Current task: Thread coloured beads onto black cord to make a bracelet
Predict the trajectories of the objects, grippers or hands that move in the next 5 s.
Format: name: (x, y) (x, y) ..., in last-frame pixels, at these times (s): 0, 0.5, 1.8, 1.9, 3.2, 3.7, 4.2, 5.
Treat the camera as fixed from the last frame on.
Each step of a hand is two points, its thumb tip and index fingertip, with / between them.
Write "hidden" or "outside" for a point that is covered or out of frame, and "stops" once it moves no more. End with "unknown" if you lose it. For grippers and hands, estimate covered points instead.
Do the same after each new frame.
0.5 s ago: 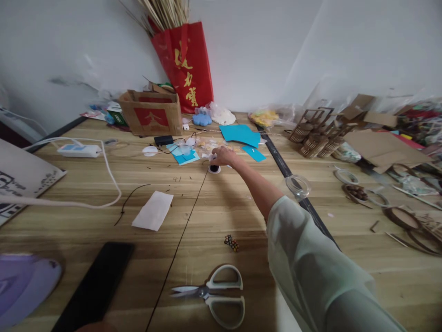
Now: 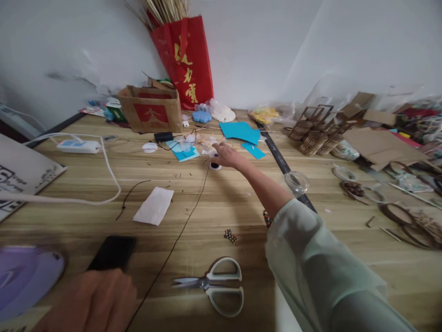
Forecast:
right hand: (212, 161)/(213, 150) (225, 222)/(218, 210) (218, 233)/(208, 221) (217, 233)/(208, 220) (217, 233)/(208, 220) (224, 222)/(223, 221) (218, 224)/(219, 225) (223, 225)/(220, 228)

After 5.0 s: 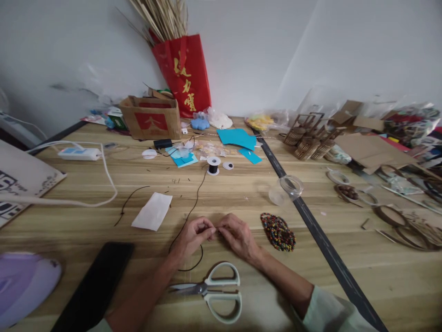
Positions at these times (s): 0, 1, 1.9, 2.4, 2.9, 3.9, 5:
right hand: (220, 229)/(217, 232) (221, 233)/(219, 225) (211, 234)/(218, 230) (211, 231)/(216, 231) (230, 223)/(230, 224) (227, 240)/(225, 236) (221, 239)/(219, 240)

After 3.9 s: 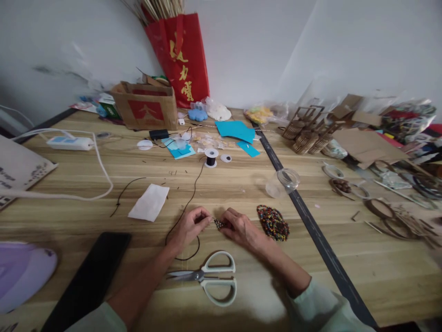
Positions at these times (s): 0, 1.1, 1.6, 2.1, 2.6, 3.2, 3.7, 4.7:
right hand: (223, 231)/(222, 226) (218, 229)/(215, 230) (212, 232)/(209, 230) (218, 222)/(216, 224) stops

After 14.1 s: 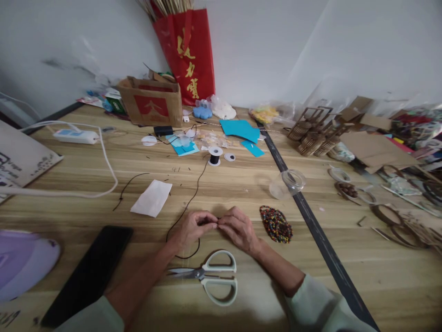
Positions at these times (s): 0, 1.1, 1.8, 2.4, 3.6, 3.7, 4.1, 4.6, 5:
black cord: (184, 210) (185, 209) (189, 202) (187, 205) (186, 208) stops
left hand: (216, 226)/(217, 225) (215, 222)/(215, 223) (208, 212)/(207, 214) (207, 221)/(203, 222) (217, 225)/(214, 226) stops

